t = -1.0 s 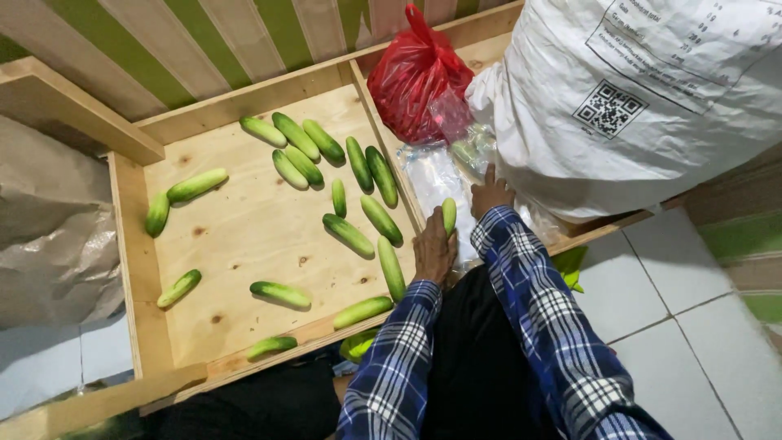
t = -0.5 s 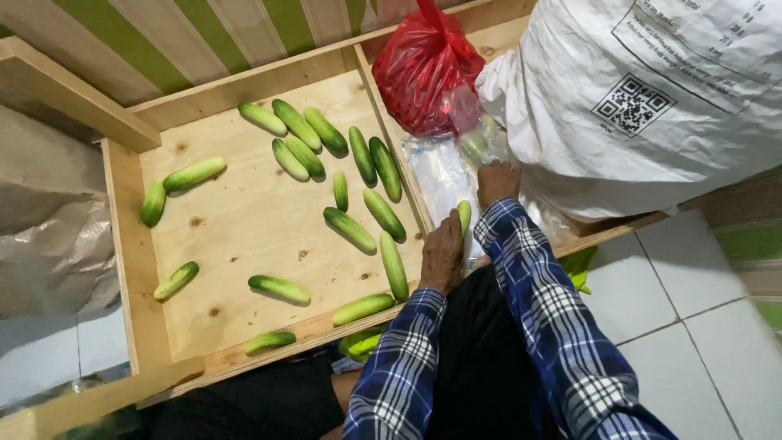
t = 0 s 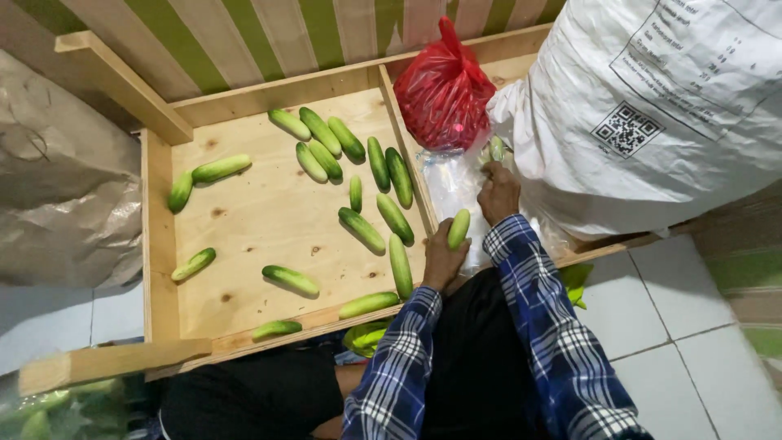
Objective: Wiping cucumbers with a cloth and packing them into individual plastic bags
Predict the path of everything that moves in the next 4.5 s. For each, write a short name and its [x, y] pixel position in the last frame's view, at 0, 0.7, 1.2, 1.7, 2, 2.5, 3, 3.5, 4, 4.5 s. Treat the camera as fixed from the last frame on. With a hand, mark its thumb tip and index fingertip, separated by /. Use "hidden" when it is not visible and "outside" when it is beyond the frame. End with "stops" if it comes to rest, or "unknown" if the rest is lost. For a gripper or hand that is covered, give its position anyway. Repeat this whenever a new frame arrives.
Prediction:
light green cucumber: [458, 229] [335, 273] [368, 275] [384, 271] [394, 271] [394, 266] [390, 269] [386, 273] [388, 279] [380, 285]
small clear plastic bag: [472, 167] [352, 248] [332, 243] [306, 272] [336, 250] [343, 274] [343, 278] [343, 276] [335, 258] [331, 283]
left hand: [470, 242]/[455, 218] [336, 269]/[335, 245] [379, 281]/[358, 256] [318, 284]/[269, 259] [316, 294]/[319, 257] [296, 285]/[311, 259] [369, 281]/[361, 270] [348, 285]/[347, 274] [354, 298]/[352, 285] [322, 313]/[326, 301]
right hand: [491, 180]/[484, 169] [383, 266]/[367, 261] [361, 273]/[362, 258] [377, 258]/[368, 248] [392, 237]/[371, 247] [368, 268]/[375, 254] [363, 263]/[370, 256] [363, 282]/[361, 261] [359, 289]/[364, 267] [355, 295]/[356, 280]

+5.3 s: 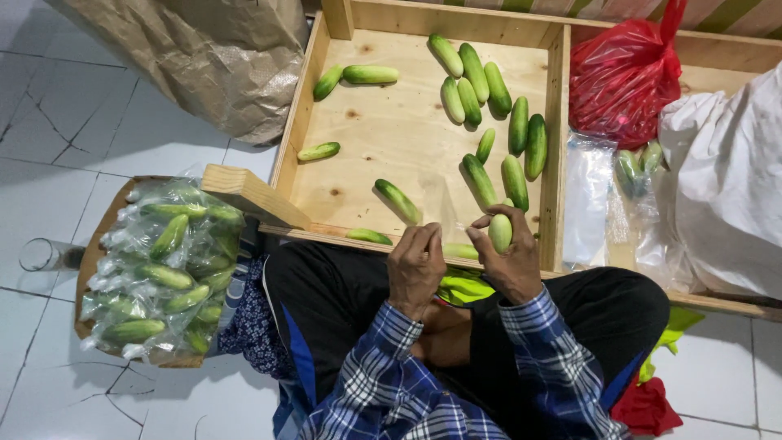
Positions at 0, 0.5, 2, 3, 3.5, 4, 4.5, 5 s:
light green cucumber: [500, 232] [481, 251] hidden [436, 241] [471, 242] stops
small clear plastic bag: [445, 214] [449, 224] [462, 224] [454, 231] [479, 221] [479, 238] stops
left hand: [438, 230]/[440, 222] [444, 218]/[444, 214] [454, 218]/[450, 211] [440, 206]/[455, 201] [462, 241]/[485, 213] [479, 225]/[489, 218] [468, 233]/[472, 234] [468, 234]/[460, 236]
right hand: [473, 228]/[490, 210] [480, 269]/[483, 226] [484, 226]/[473, 233] [481, 230]/[494, 231] [486, 234]/[485, 236] [505, 233]/[488, 235] [515, 233]/[501, 233] [522, 230]/[503, 226]

